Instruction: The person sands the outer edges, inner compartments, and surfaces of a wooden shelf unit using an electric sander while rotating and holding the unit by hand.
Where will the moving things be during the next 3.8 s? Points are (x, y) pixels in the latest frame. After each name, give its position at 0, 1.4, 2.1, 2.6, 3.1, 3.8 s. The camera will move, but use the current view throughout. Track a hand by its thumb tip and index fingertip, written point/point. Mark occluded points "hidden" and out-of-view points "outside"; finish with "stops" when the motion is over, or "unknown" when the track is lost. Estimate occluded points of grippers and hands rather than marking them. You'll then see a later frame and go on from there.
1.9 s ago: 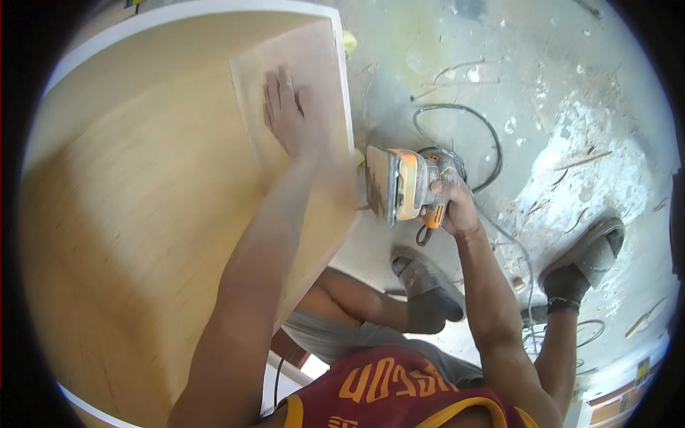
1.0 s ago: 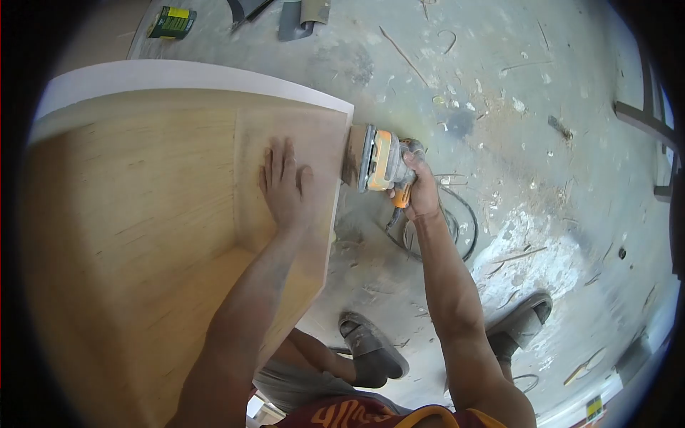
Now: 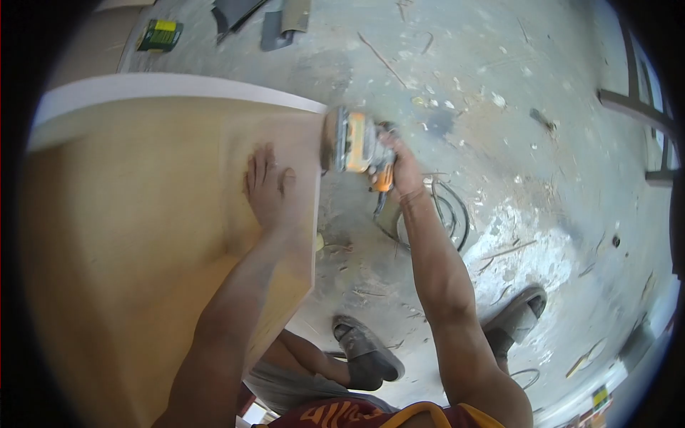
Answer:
orange and grey electric sander: (359, 142) (408, 304) (415, 300) (422, 298) (424, 297) (428, 297)
left hand: (291, 174)/(272, 147) (309, 141)/(303, 136) (325, 142)/(317, 135) (318, 156)/(308, 144) (311, 161)/(305, 154) (314, 164)/(308, 161)
right hand: (383, 137)/(369, 134) (420, 306)/(421, 277) (427, 303)/(428, 275) (435, 301)/(436, 272) (436, 302)/(439, 272) (439, 301)/(442, 273)

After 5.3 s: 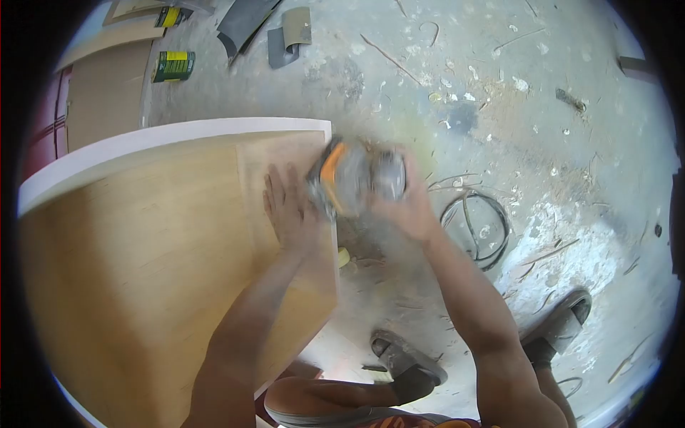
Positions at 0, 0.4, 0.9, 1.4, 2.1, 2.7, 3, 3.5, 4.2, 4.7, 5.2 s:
orange and grey electric sander: (353, 178) (354, 148) (330, 142) (222, 121) (456, 264) (218, 386) hidden (174, 225) (188, 188) (169, 189) (239, 162)
left hand: (314, 195)/(288, 164) (314, 195)/(288, 165) (316, 196)/(289, 172) (312, 198)/(288, 175) (392, 346)/(384, 303) unknown
right hand: (358, 193)/(380, 148) (361, 171)/(379, 125) (342, 165)/(358, 104) (264, 158)/(263, 44) (484, 303)/(527, 217) outside/(225, 373) unknown

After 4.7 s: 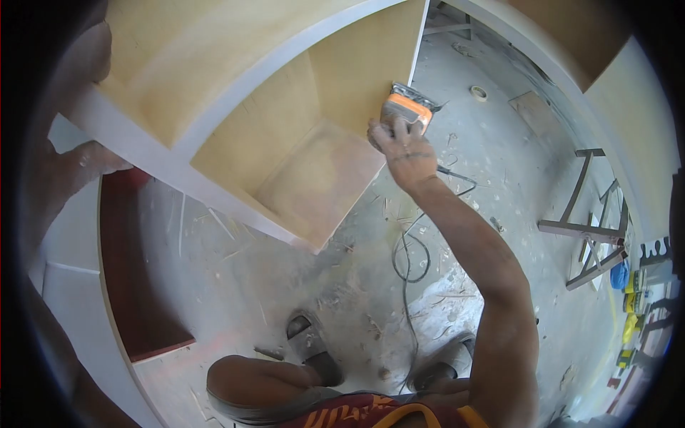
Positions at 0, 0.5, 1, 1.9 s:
orange and grey electric sander: (407, 111) (403, 132) (401, 142) (356, 242)
left hand: (129, 123)/(87, 79) (136, 128)/(88, 78) (150, 141)/(96, 69) unknown
right hand: (393, 148)/(372, 125) (390, 160)/(376, 147) (387, 170)/(375, 156) (376, 244)/(374, 217)

